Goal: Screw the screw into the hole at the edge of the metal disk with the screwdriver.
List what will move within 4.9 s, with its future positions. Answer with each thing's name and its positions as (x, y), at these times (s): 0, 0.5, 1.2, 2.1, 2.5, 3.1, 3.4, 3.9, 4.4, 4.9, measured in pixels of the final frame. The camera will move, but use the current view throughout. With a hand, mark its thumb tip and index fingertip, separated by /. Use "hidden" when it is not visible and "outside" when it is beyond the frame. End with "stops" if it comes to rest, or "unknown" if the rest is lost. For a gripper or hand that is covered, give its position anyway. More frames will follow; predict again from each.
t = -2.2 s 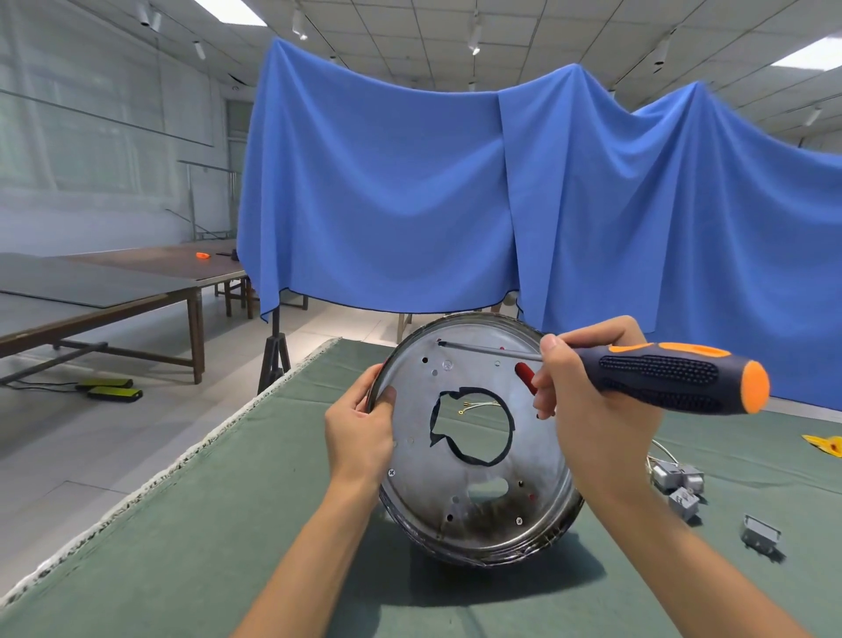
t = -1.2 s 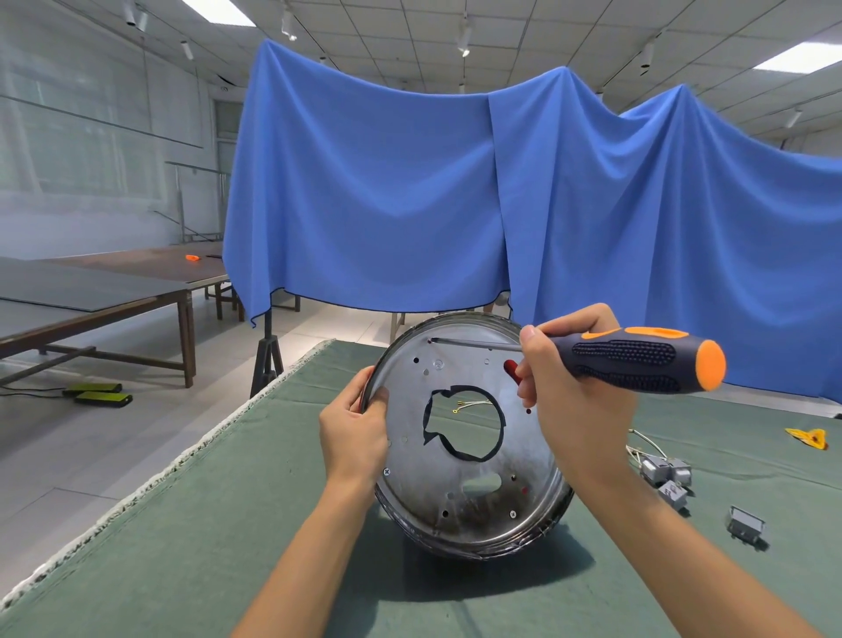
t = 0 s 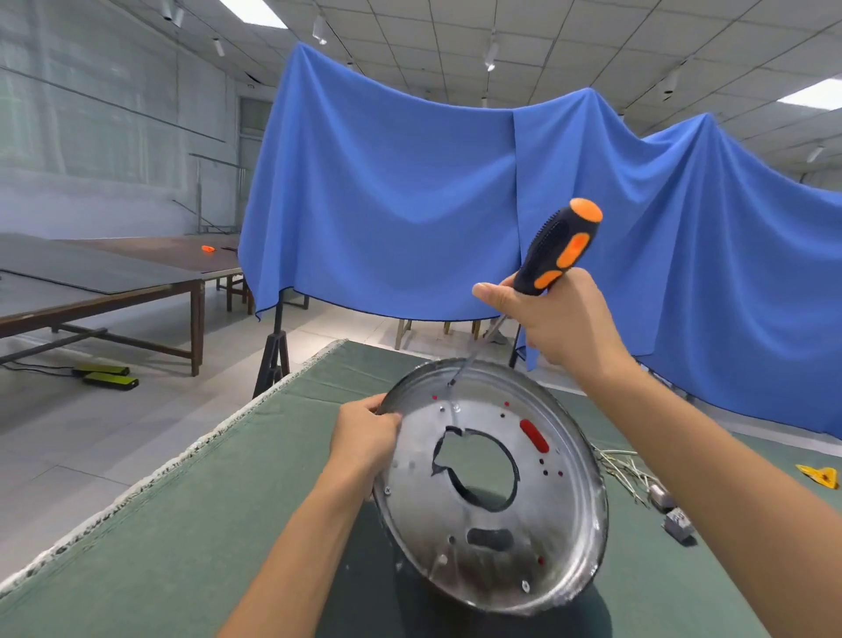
red round base with metal disk: (489, 484) (496, 556) (488, 525) stops
black and orange screwdriver: (542, 267) (506, 323) (509, 322) (505, 320) (513, 321) (512, 321) (506, 323) (504, 321) (506, 322) (495, 320)
small screw: (451, 383) (460, 467) (472, 463) (471, 459) (474, 451) (475, 457) (476, 463) stops
left hand: (394, 418)/(416, 416) (393, 475)/(393, 481) (492, 408)/(502, 414) (492, 405)/(499, 413) (495, 402)/(500, 410) (490, 404)/(493, 421) (490, 414)/(494, 427) (487, 409)/(492, 424) (492, 411)/(491, 432) (491, 407)/(488, 434)
right hand: (478, 277)/(509, 304) (478, 353)/(483, 366) (478, 322)/(496, 343) (471, 324)/(494, 327) (482, 316)/(501, 323) (491, 338)/(489, 333) (473, 337)/(493, 342) (486, 335)/(486, 325) (490, 343)/(489, 336) (494, 346)/(487, 326)

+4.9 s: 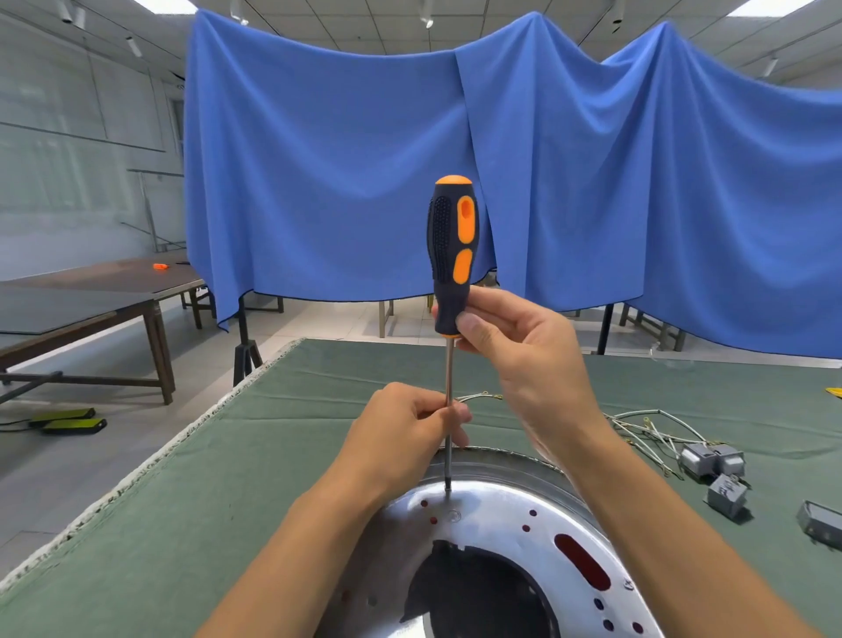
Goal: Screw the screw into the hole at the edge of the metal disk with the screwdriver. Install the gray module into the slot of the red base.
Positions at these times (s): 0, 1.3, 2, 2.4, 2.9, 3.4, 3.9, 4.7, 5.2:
red round base with metal disk: (484, 559) (484, 559) (484, 559) (484, 559) (484, 559) (484, 559) (484, 559) (535, 462) (501, 477)
black and orange screwdriver: (453, 279) (459, 279) (450, 280) (448, 278) (504, 238) (590, 275) (665, 456) (673, 539) (715, 566)
left hand: (468, 398)/(470, 436) (470, 406)/(481, 427) (467, 408)/(479, 436) (469, 421)/(474, 445) (469, 387)/(461, 434) (463, 393)/(445, 355) (574, 471)/(548, 498) (540, 300)/(562, 320) (395, 457)/(421, 451)
right hand: (456, 316)/(440, 289) (443, 309)/(467, 291) (448, 314)/(439, 288) (426, 316)/(435, 298) (469, 269)/(462, 288) (564, 313)/(524, 293) (628, 442)/(626, 415) (671, 515)/(674, 507) (668, 520)/(649, 485)

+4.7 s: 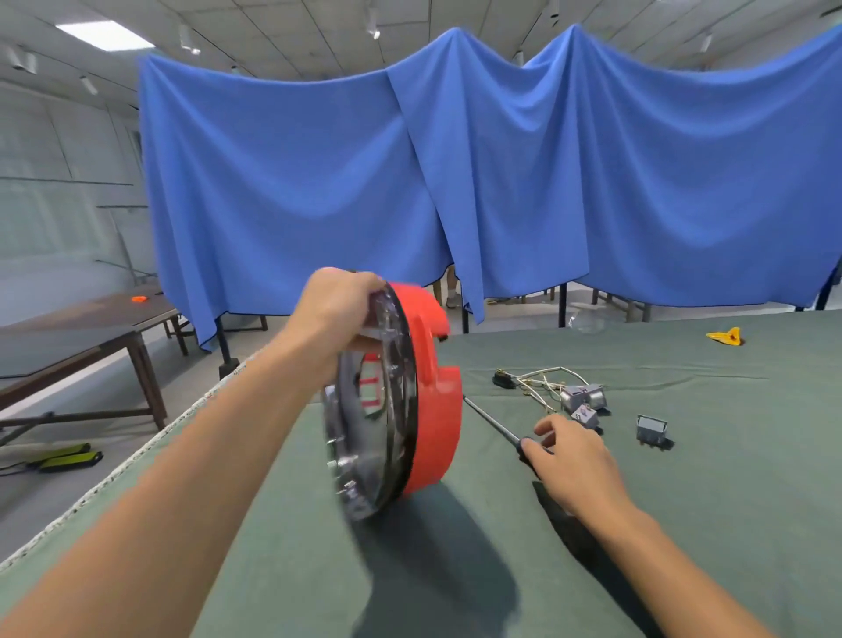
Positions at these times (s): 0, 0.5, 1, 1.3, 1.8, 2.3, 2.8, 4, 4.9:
red round base with metal disk: (395, 397) (415, 428) (404, 437) (406, 434) (396, 420) (393, 419) (378, 409) (385, 405) (390, 405)
gray switch module: (585, 417) (585, 417) (585, 417) (584, 417) (581, 418) (579, 416) (453, 367) (424, 422) (420, 422)
left hand: (379, 284)/(389, 296) (323, 419)/(340, 410) (294, 403)/(320, 422) (387, 419)/(387, 410) (393, 390)/(372, 434) (455, 401)/(446, 413) (367, 387)/(347, 427) (392, 393)/(409, 409) (391, 396)/(404, 408)
right hand: (527, 433)/(534, 429) (520, 435)/(511, 414) (491, 424)/(464, 389) (507, 404)/(492, 387) (573, 430)/(583, 405) (569, 420)/(583, 409) (457, 361)/(431, 376) (412, 432)/(430, 420) (406, 429)/(431, 421)

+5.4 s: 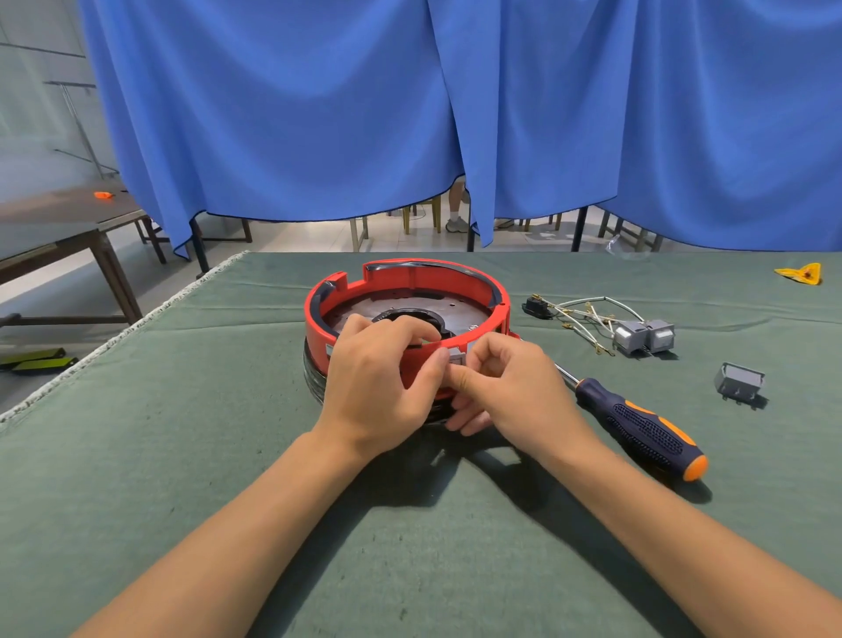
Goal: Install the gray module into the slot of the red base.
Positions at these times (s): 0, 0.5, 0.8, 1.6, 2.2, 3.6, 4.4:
red round base with metal disk: (407, 337) (406, 333) (411, 333) (414, 334) (415, 330) (442, 320) (441, 324)
gray switch module: (455, 357) (446, 363) (446, 364) (446, 360) (489, 341) hidden hidden
gray switch module: (631, 337) (631, 337) (631, 337) (631, 337) hidden (522, 289) (540, 299)
left hand: (443, 345)/(435, 342) (448, 351)/(441, 337) (448, 343)/(447, 333) (448, 375)/(444, 336) (491, 328)/(472, 329) (476, 322)/(468, 346) (448, 303)/(456, 315)
right hand: (439, 363)/(470, 379) (459, 351)/(457, 325) (455, 344)/(461, 332) (458, 364)/(467, 333) (565, 314)/(553, 304) (515, 304)/(498, 290) (523, 306)/(539, 296)

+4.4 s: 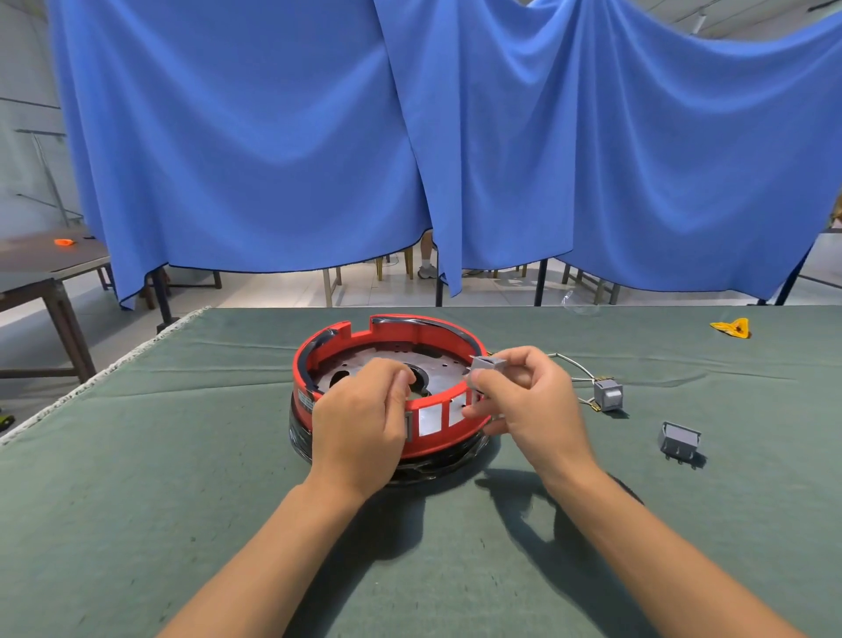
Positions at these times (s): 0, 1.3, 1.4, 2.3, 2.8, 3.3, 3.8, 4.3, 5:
red round base with metal disk: (392, 392) (393, 397) (392, 395) (402, 396) (403, 394) (405, 394) (407, 388) (414, 390) (413, 393)
gray switch module: (485, 368) (443, 424) (443, 423) (444, 430) (444, 424) (444, 425) (456, 416) (455, 425) (447, 425)
gray switch module: (608, 395) (608, 395) (608, 395) (608, 395) (608, 395) (608, 395) (608, 395) (591, 408) (560, 383)
left hand: (398, 372)/(408, 382) (437, 395)/(429, 399) (446, 403)/(430, 398) (439, 411)/(429, 403) (442, 440)/(432, 399) (448, 415)/(435, 405) (461, 411)/(449, 410) (463, 416)/(453, 414) (455, 420)/(444, 414)
right hand: (471, 374)/(486, 364) (439, 413)/(459, 426) (444, 410)/(458, 414) (442, 407)/(444, 396) (448, 436)/(444, 398) (469, 415)/(448, 386) (591, 408)/(600, 364) (589, 417)/(588, 389) (548, 384)/(561, 384)

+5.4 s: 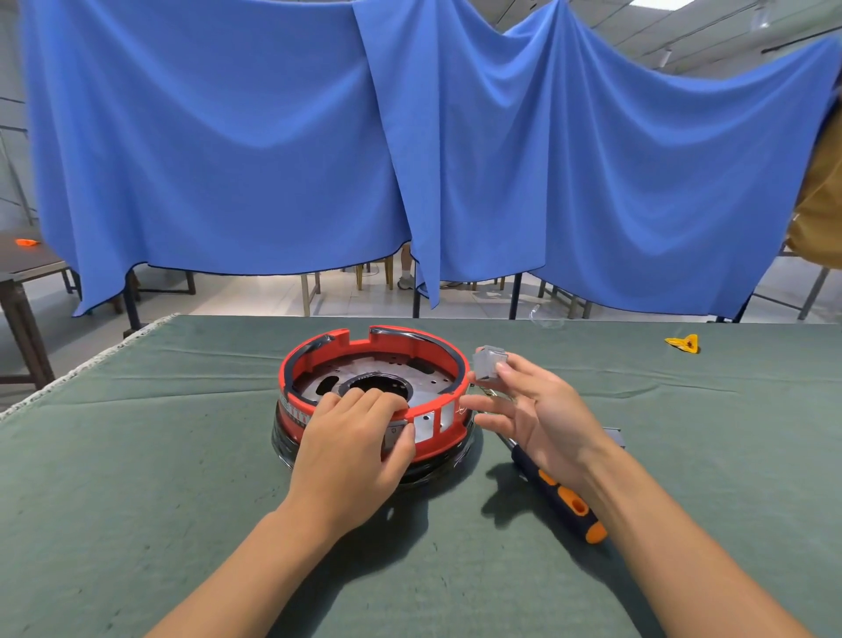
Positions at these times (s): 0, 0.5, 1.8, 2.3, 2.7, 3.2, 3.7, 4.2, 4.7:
gray switch module: (396, 430) (394, 431) (391, 427) (377, 431) (379, 433) (377, 437) (383, 440) hidden hidden
gray switch module: (489, 364) (465, 390) (421, 432) (407, 435) (406, 445) (403, 449) (402, 448) (424, 436) (426, 438)
gray switch module: (614, 438) (614, 438) (614, 438) (614, 438) (614, 438) (614, 438) (614, 438) (614, 438) (567, 429)
left hand: (411, 427)/(403, 421) (410, 424)/(402, 419) (392, 429)/(399, 411) (417, 422)/(394, 412) (414, 417)/(400, 415) (405, 452)/(396, 413) (417, 440)/(402, 415) (427, 438)/(418, 421) (428, 434)/(416, 418)
right hand: (493, 365)/(473, 362) (466, 388)/(458, 373) (399, 436)/(449, 415) (410, 430)/(423, 433) (418, 419)/(414, 400) (422, 444)/(418, 415) (421, 438)/(417, 411) (504, 384)/(501, 381) (587, 434)/(577, 411)

